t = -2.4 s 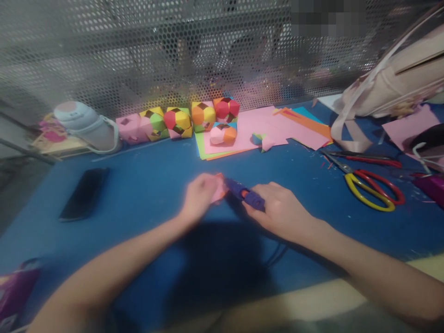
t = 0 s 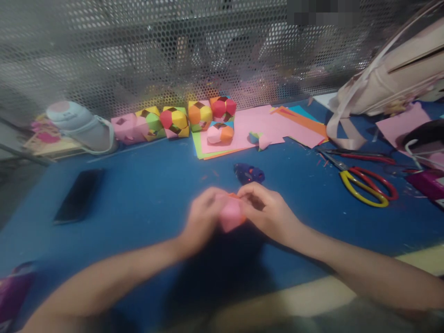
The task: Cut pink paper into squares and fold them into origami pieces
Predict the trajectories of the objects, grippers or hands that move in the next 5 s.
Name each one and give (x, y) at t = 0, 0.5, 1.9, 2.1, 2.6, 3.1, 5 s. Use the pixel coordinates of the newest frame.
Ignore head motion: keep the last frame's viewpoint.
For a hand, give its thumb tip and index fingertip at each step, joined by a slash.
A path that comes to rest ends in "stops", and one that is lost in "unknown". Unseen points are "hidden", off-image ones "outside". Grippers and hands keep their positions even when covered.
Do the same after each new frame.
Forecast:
pink and orange origami piece: (232, 212) (234, 214) (235, 205) (231, 202) (234, 208) (275, 148) (272, 174)
left hand: (226, 197)/(229, 202) (231, 199)/(231, 203) (229, 195)/(221, 200) (228, 193)/(224, 194) (232, 198)/(239, 197) (257, 255)/(263, 235) (100, 258)/(104, 257)
right hand: (243, 203)/(239, 204) (248, 200)/(237, 209) (241, 197)/(242, 206) (238, 200)/(247, 213) (244, 202)/(247, 216) (297, 137)/(300, 149) (152, 198)/(160, 198)

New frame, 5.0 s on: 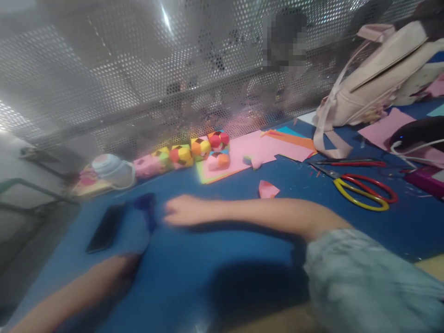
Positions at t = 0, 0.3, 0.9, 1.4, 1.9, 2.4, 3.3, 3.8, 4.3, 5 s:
small pink and green origami piece: (256, 162) (253, 163) (248, 164) (257, 167) (260, 171) (255, 173) (244, 175) (239, 175) (237, 175) (236, 172)
small blue and green origami piece: (247, 160) (245, 161) (240, 163) (247, 161) (242, 169) (234, 179) (226, 176) (222, 170) (223, 171) (227, 171)
left hand: (124, 280)/(127, 279) (169, 239)/(170, 236) (230, 180)/(232, 173) (244, 162)/(241, 151) (234, 171)/(239, 161) (224, 182)/(229, 168) (222, 180)/(224, 171) (216, 177)/(220, 164) (220, 178)/(224, 164) (227, 178)/(229, 166)
right hand: (165, 221)/(171, 221) (246, 159)/(243, 154) (248, 166)/(241, 166) (252, 165)/(256, 166) (266, 175)/(260, 167) (260, 177)/(253, 171) (248, 174)/(242, 170) (240, 173)/(235, 168) (238, 174)/(234, 169) (239, 172)/(235, 164)

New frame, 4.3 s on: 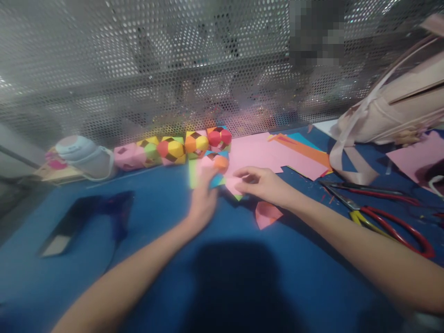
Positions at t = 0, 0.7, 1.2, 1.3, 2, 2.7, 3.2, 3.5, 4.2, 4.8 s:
pink and orange origami piece: (267, 215) (267, 215) (267, 215) (267, 215) (245, 239) stops
small pink and green origami piece: (234, 186) (234, 181) (235, 190) (236, 189) (246, 196) stops
small blue and green origami piece: (218, 180) (221, 181) (224, 187) (225, 187) (225, 193) (225, 199) stops
left hand: (213, 187)/(219, 171) (221, 189)/(225, 174) (223, 189)/(226, 178) (222, 188)/(225, 178) (231, 194)/(235, 186) (227, 189)/(231, 184) (207, 178)/(209, 175) (210, 181)/(209, 179) (210, 182)/(208, 185) (214, 180)/(216, 178)
right hand: (236, 187)/(232, 179) (236, 184)/(233, 173) (237, 186)/(234, 181) (239, 184)/(236, 181) (244, 230)/(243, 229) (253, 174)/(253, 174) (255, 169)/(256, 173) (256, 167)/(256, 172) (251, 171)/(252, 173) (236, 174)/(237, 177)

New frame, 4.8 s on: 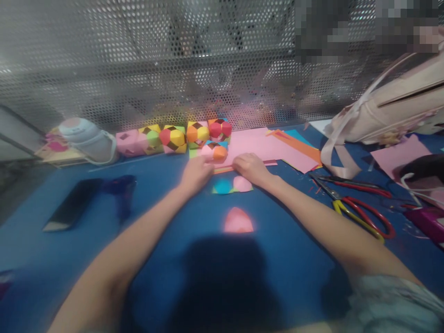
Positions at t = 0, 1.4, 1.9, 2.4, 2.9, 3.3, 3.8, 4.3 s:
pink paper sheet: hidden hidden hidden hidden hidden (253, 152) (254, 153) (247, 140)
stack of pink and colored paper: (241, 148) (243, 145) (243, 142) (241, 144) (242, 143) (241, 141) (242, 142) (234, 154)
left hand: (213, 169)/(214, 168) (220, 166)/(219, 163) (226, 164)/(225, 162) (221, 159)/(226, 157) (224, 162)/(224, 161) (219, 158)/(225, 157) (221, 162)/(223, 161) (220, 164)/(222, 160)
right hand: (234, 165)/(234, 168) (237, 164)/(236, 169) (236, 158)/(234, 163) (237, 166)/(238, 167) (240, 159)/(240, 163) (240, 166)/(239, 170) (240, 159)/(237, 160) (241, 155)/(241, 159)

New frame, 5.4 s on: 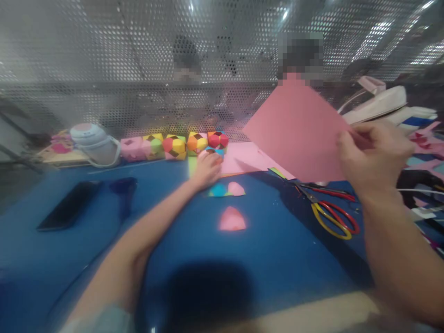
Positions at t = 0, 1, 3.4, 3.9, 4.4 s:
small pink and green origami piece: (235, 190) (212, 186) hidden hidden hidden
pink paper sheet: (298, 130) (273, 155) (245, 215) stops
left hand: (221, 171)/(222, 171) (209, 188)/(210, 189) (250, 268)/(243, 257) (249, 269)/(242, 257) (253, 280)/(244, 268)
right hand: (340, 136)/(342, 141) (313, 165)/(313, 168) unknown

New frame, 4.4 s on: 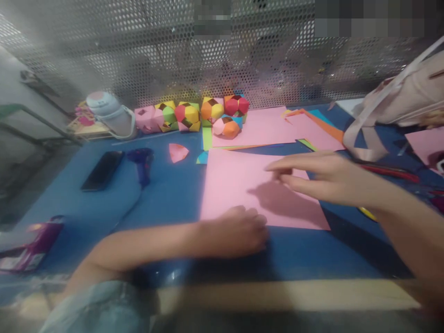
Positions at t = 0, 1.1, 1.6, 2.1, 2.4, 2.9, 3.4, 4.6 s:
pink paper sheet: (258, 189) (277, 199) (282, 206) (280, 209) (280, 207) stops
left hand: (263, 248)/(255, 237) (265, 246)/(255, 231) (233, 211)/(231, 211) (212, 201)/(213, 199) (210, 184)/(213, 183) (211, 183)/(214, 187) (210, 184)/(216, 188) (210, 184)/(212, 188)

